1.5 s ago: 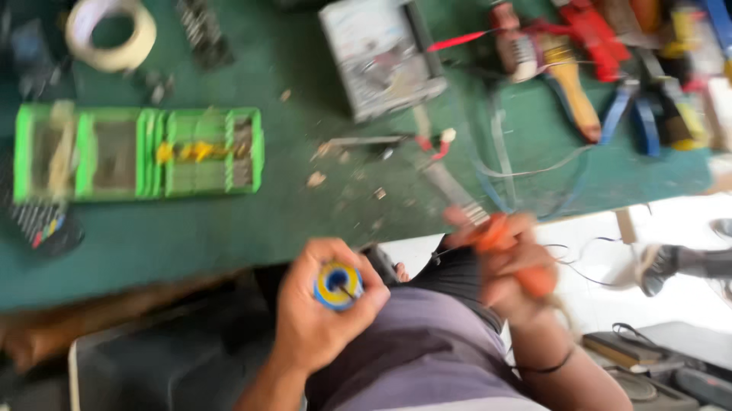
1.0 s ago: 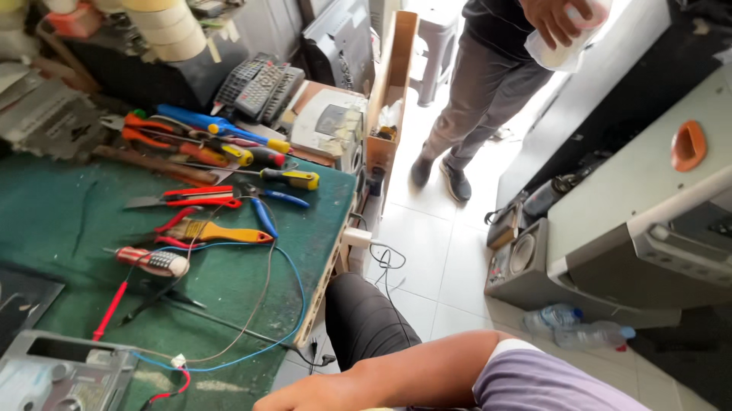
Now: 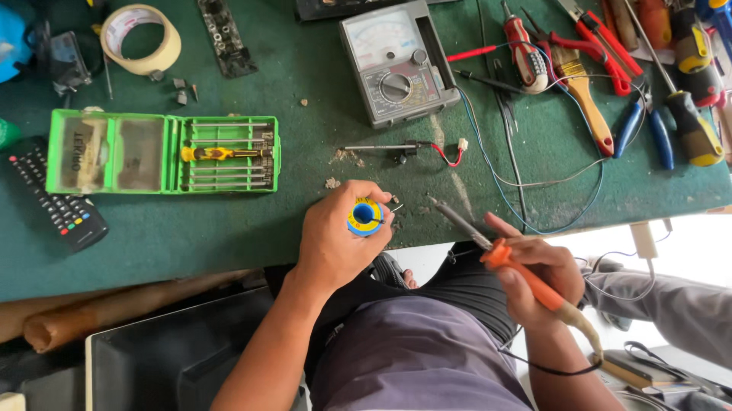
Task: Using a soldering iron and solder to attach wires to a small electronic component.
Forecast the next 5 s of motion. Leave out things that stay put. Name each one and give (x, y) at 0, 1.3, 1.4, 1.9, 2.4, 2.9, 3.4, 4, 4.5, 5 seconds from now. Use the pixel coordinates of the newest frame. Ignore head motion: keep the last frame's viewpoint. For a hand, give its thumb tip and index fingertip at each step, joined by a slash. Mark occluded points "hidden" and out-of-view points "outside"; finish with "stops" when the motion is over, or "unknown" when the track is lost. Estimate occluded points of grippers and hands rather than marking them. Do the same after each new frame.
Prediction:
orange-handled soldering iron: (503, 258) (473, 246) stops
blue and yellow solder spool: (364, 216) (374, 222) stops
right hand: (503, 277)/(517, 264) (471, 262)/(480, 252) stops

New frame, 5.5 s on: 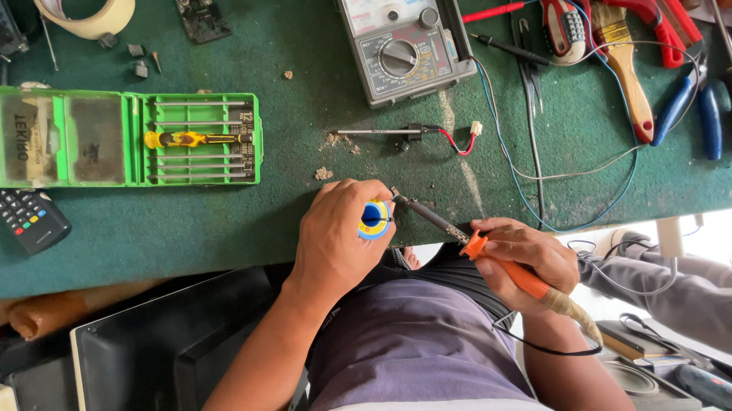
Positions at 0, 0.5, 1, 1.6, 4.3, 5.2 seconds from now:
orange-handled soldering iron: (483, 251) (484, 251) (486, 251) (501, 259) outside outside
blue and yellow solder spool: (373, 219) (374, 220) (370, 219) (338, 208) (280, 195) (321, 181)
left hand: (389, 209)/(388, 202) (391, 211)/(390, 199) (387, 210)/(387, 200) (369, 194)/(357, 193) (317, 233)/(319, 211) (353, 222)/(351, 209)
right hand: (481, 267)/(490, 258) (480, 266)/(487, 257) (485, 267)/(492, 257) (506, 284)/(509, 270) outside unknown

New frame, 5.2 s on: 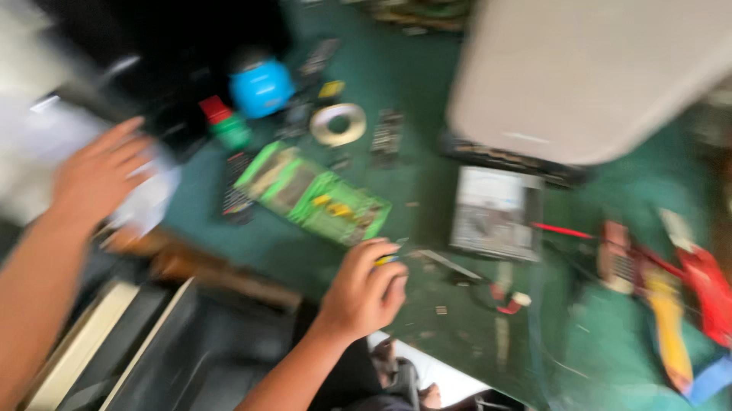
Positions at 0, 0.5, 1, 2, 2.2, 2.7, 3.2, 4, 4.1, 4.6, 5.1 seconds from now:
orange-handled soldering iron: (727, 178) (704, 155) hidden hidden hidden hidden hidden hidden hidden hidden hidden
blue and yellow solder spool: (387, 258) (356, 270) (364, 262) (358, 259) stops
left hand: (397, 285)/(399, 277) (370, 289)/(380, 285) (389, 285)/(389, 283) (424, 298)/(412, 303) (424, 299)/(414, 304) (426, 300)/(416, 301) (422, 298)/(418, 298) (425, 301)/(422, 302) stops

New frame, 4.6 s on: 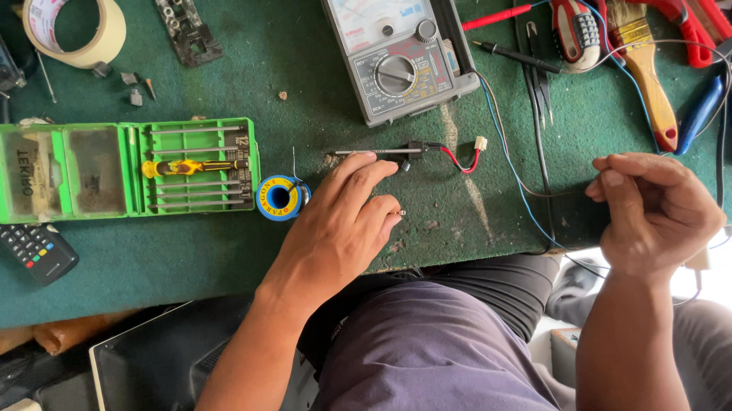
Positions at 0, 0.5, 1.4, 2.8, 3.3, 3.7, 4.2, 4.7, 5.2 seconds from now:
small black switch with metal rod and red wires: (415, 150) (415, 150) (415, 150) (419, 150) (434, 142) (406, 111) (387, 109) (336, 78) (361, 112)
black tweezers: (539, 71) (539, 71) (539, 71) (573, 91) outside (720, 156) (718, 163) (714, 85) (548, 71)
left hand: (396, 215)/(393, 215) (390, 218)/(393, 216) (387, 198)/(398, 187) (402, 182)/(409, 161) (431, 160)/(425, 151) (414, 133)/(426, 101) (384, 123)/(383, 90) (352, 106)/(319, 106) (382, 125)/(342, 128)
right hand: (613, 170)/(620, 171) (612, 170)/(619, 172) (611, 181)/(607, 181) (588, 131)/(591, 113) (695, 180)/(719, 171) (673, 177)/(694, 177) (667, 176)/(688, 173) (666, 120)/outside (489, 104)/(516, 78)

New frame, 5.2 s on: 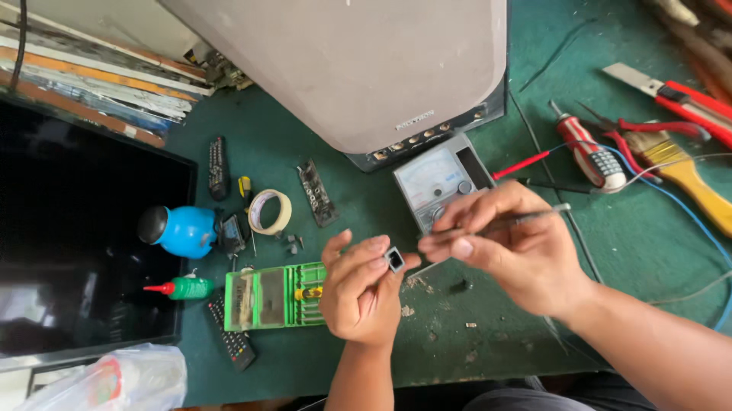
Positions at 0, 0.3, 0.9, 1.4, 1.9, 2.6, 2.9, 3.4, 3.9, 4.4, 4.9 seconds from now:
small black switch with metal rod and red wires: (393, 259) (399, 261) (399, 270) (405, 275) (407, 280) (403, 278) (422, 266) (403, 253) (417, 264) (423, 264) (424, 267)
black tweezers: (503, 224) (494, 229) (491, 275) (501, 283) (518, 267) (496, 287) (502, 272) (513, 259) (505, 279) (507, 273) (515, 272)
left hand: (410, 262)/(380, 271) (407, 266)/(384, 274) (394, 270)/(385, 290) (392, 280)/(389, 294) (390, 285)/(391, 304) (405, 270)/(391, 300) (425, 285)/(401, 284) (400, 266)/(392, 254) (415, 274)/(409, 260) (413, 272)/(414, 262) (416, 270)/(415, 263)
right hand: (459, 252)/(471, 237) (455, 261)/(463, 242) (452, 296)/(457, 281) (450, 296)/(463, 282) (463, 294)/(465, 270) (456, 308)/(451, 296) (453, 285)/(454, 268) (460, 280)/(463, 241) (445, 290)/(464, 281) (449, 279)/(465, 282) (454, 273)/(470, 279)

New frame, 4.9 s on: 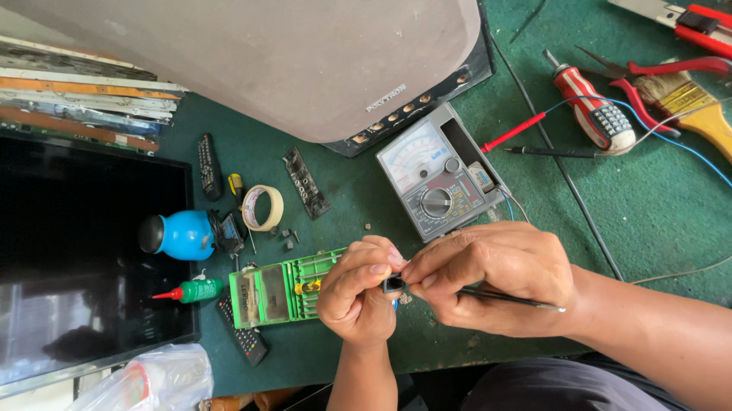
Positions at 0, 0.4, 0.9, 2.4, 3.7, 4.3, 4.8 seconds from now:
black tweezers: (483, 293) (480, 292) (484, 292) (486, 279) (491, 276) stops
right hand: (421, 293)/(438, 300) (422, 295)/(438, 298) (442, 308)/(427, 299) (433, 282)/(443, 289) (438, 281)/(450, 287) (435, 279)/(453, 286) (437, 280)/(453, 283)

